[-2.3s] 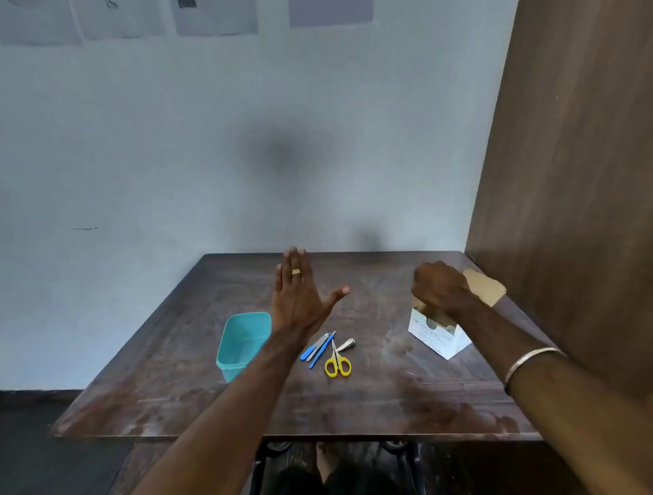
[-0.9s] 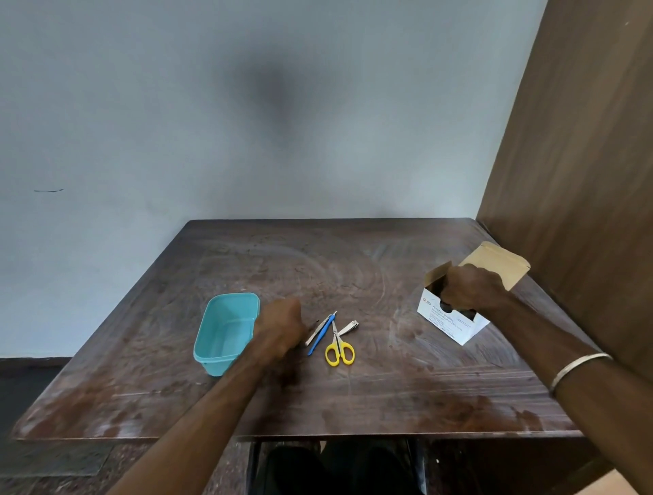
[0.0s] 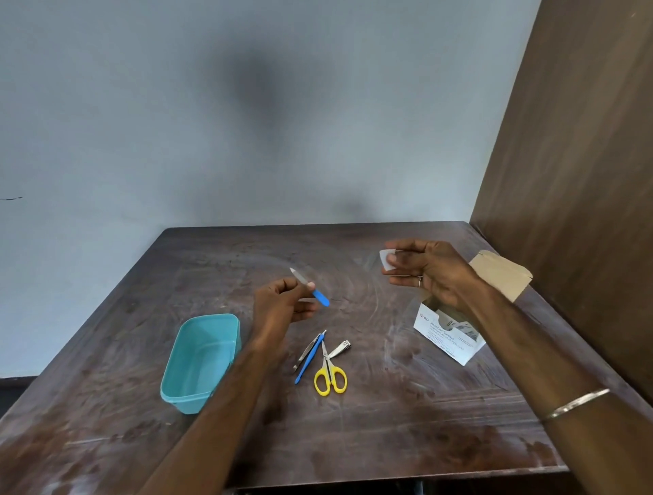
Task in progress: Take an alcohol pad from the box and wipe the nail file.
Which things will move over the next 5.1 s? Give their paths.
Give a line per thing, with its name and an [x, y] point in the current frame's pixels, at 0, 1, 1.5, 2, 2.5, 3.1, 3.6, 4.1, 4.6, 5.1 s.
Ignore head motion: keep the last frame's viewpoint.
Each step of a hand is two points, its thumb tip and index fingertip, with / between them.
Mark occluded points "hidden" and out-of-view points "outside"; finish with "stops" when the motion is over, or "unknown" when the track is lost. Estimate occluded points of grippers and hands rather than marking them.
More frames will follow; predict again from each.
metal nail file with blue handle: [310, 288] [311, 279] [314, 276] [306, 274] [314, 276] [316, 275] [315, 273] [316, 277] stops
small white alcohol pad: [388, 259] [324, 291] [325, 288] [326, 289] [329, 290] [329, 289] [326, 288] [341, 273] stops
left hand: [312, 287]/[312, 291] [314, 278]/[315, 281] [312, 275]/[312, 277] [300, 273]/[302, 271] [311, 276]/[316, 272] [309, 276]/[315, 272] [308, 276]/[314, 271] [316, 278]/[320, 275] [321, 281]/[325, 277] [322, 281]/[321, 275]
right hand: [389, 261]/[387, 250] [321, 285]/[325, 287] [324, 284]/[329, 284] [324, 286]/[328, 283] [325, 289]/[323, 286] [325, 287]/[329, 282] [325, 286]/[326, 276] [340, 273]/[342, 265] stops

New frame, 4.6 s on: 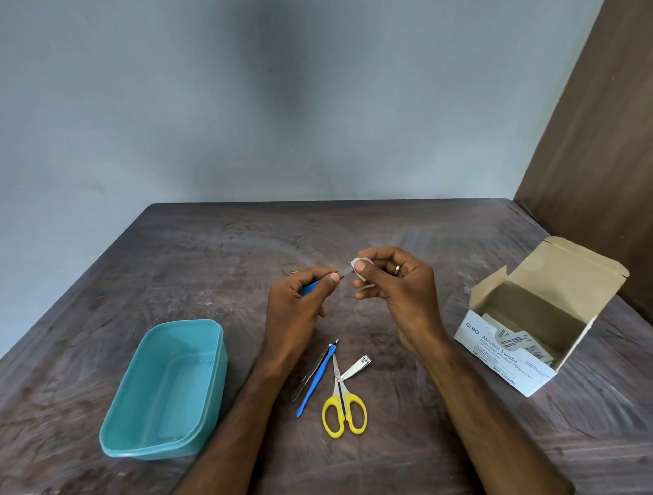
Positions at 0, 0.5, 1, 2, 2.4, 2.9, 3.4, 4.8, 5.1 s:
metal nail file with blue handle: [326, 280] [324, 277] [340, 285] [329, 280] [321, 275] [333, 270] [333, 271] [296, 314] [213, 336]
small white alcohol pad: [361, 267] [360, 266] [366, 263] [342, 289] [344, 290] [346, 287] [345, 281] [358, 275] [355, 284]
left hand: [332, 275]/[338, 270] [334, 277]/[332, 267] [339, 281]/[340, 277] [326, 281]/[326, 268] [318, 276]/[316, 265] [329, 274]/[327, 266] [331, 273]/[328, 269] [292, 311]/[294, 304] [210, 332]/[213, 326]
right hand: [359, 263]/[362, 256] [359, 264]/[361, 254] [364, 260]/[367, 252] [337, 288]/[341, 279] [340, 288]/[341, 281] [341, 282]/[347, 277] [342, 278]/[347, 274] [357, 276]/[358, 268] [355, 280]/[356, 279]

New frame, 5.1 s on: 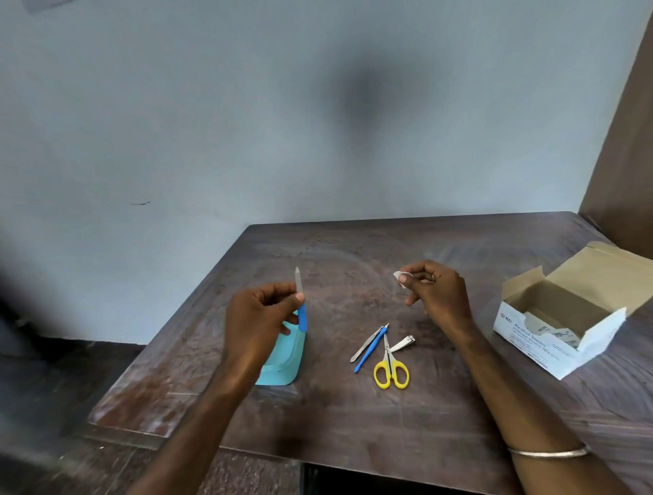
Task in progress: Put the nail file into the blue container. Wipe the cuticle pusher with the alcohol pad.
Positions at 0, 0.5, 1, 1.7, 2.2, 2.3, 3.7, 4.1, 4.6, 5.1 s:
metal nail file with blue handle: [301, 298] [288, 336] hidden hidden hidden hidden hidden hidden hidden hidden
blue cuticle pusher: [371, 348] [371, 348] [371, 348] [371, 348] [375, 343] [374, 344] [394, 285] [390, 288] stops
left hand: [299, 296]/[301, 291] [286, 328]/[290, 325] [275, 332]/[289, 331] [357, 315]/[350, 315] [371, 351]/[360, 351] [368, 348]/[359, 350] [397, 284]/[401, 275] [393, 287]/[396, 278] [384, 280]/[393, 278] [381, 282]/[395, 283]

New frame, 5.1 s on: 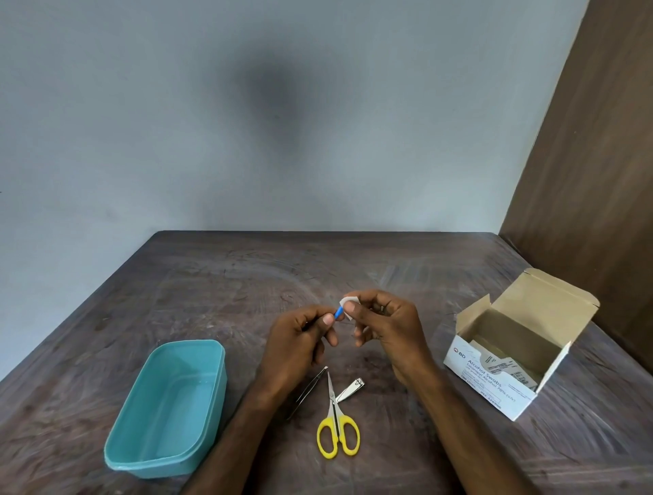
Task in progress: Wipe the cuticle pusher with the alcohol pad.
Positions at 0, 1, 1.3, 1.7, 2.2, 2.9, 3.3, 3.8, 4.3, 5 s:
small white alcohol pad: [349, 304] [348, 304] [353, 301] [348, 305] [355, 297] [344, 308] [343, 306] [346, 304] [339, 311] [325, 319]
left hand: [326, 315]/[342, 316] [333, 311]/[342, 313] [340, 318]/[335, 314] [335, 313]/[343, 316] [339, 318]/[346, 310] [337, 321]/[341, 309] [333, 319]/[336, 310] [336, 324]/[343, 309] [323, 302]/[324, 296] [316, 303]/[314, 299]
right hand: [348, 305]/[345, 298] [348, 305]/[344, 302] [350, 302]/[347, 297] [346, 307]/[347, 302] [353, 299]/[347, 296] [341, 312]/[342, 303] [340, 310]/[338, 305] [343, 307]/[339, 303] [334, 312]/[332, 312] [321, 320]/[317, 314]

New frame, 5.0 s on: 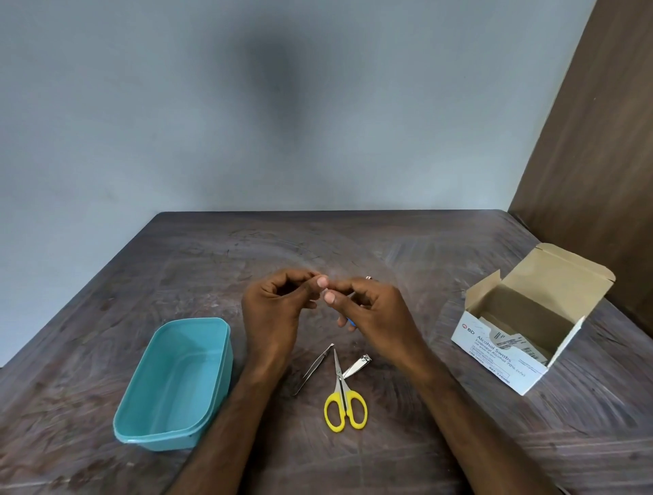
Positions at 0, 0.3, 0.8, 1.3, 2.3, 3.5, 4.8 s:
small white alcohol pad: [331, 295] [325, 299] [330, 301] [331, 296] [340, 289] [353, 270] [346, 282]
blue cuticle pusher: [335, 302] [332, 303] [328, 295] [323, 288] [316, 277] [352, 276] [318, 280]
left hand: [321, 279]/[319, 275] [317, 277]/[316, 273] [304, 273]/[308, 263] [307, 271]/[303, 260] [300, 270]/[297, 259] [347, 301]/[346, 296] [305, 268]/[296, 261]
right hand: [327, 296]/[322, 291] [329, 295]/[323, 307] [330, 296]/[325, 307] [333, 294]/[332, 302] [340, 288]/[339, 293] [355, 271]/[349, 271] [346, 281]/[343, 284]

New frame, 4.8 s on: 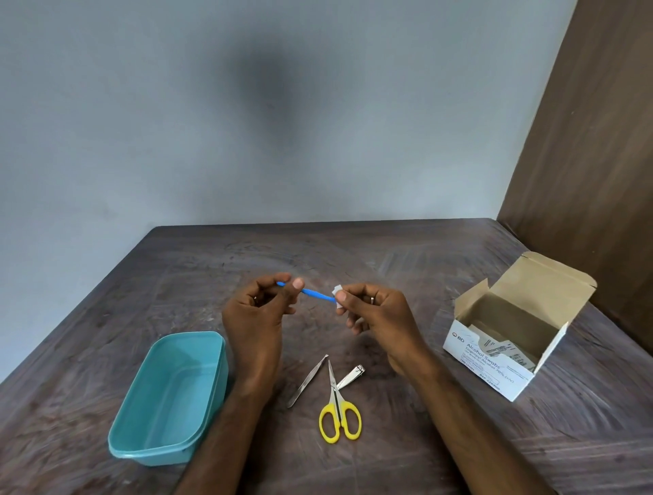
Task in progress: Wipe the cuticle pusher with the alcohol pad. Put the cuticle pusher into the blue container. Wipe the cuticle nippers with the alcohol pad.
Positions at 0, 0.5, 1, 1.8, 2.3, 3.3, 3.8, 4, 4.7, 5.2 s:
small white alcohol pad: [338, 294] [372, 269] [365, 278] [360, 285] [360, 284] [359, 283] [358, 287] [357, 287] [343, 293] [337, 293]
blue cuticle pusher: [310, 293] [329, 306] [304, 303] [185, 378] [203, 398] [208, 395] stops
metal tweezer-style cuticle nippers: [308, 381] [308, 381] [308, 381] [308, 381] [308, 381] [308, 381] [319, 367] [320, 364] [318, 323] [327, 293]
left hand: [298, 282]/[289, 275] [323, 302]/[323, 300] [299, 306]/[305, 321] [170, 387]/[164, 407] [181, 396]/[174, 410] [238, 320]/[228, 332] [310, 368]/[296, 370] [313, 364]/[301, 365] [323, 310]/[324, 317] [324, 290]/[325, 290]
right hand: [338, 294]/[335, 296] [373, 267]/[370, 269] [368, 278]/[373, 270] [364, 283]/[369, 275] [364, 283]/[368, 275] [360, 284]/[369, 265] [359, 288]/[368, 281] [358, 288]/[368, 277] [349, 292]/[345, 285] [329, 306]/[330, 293]

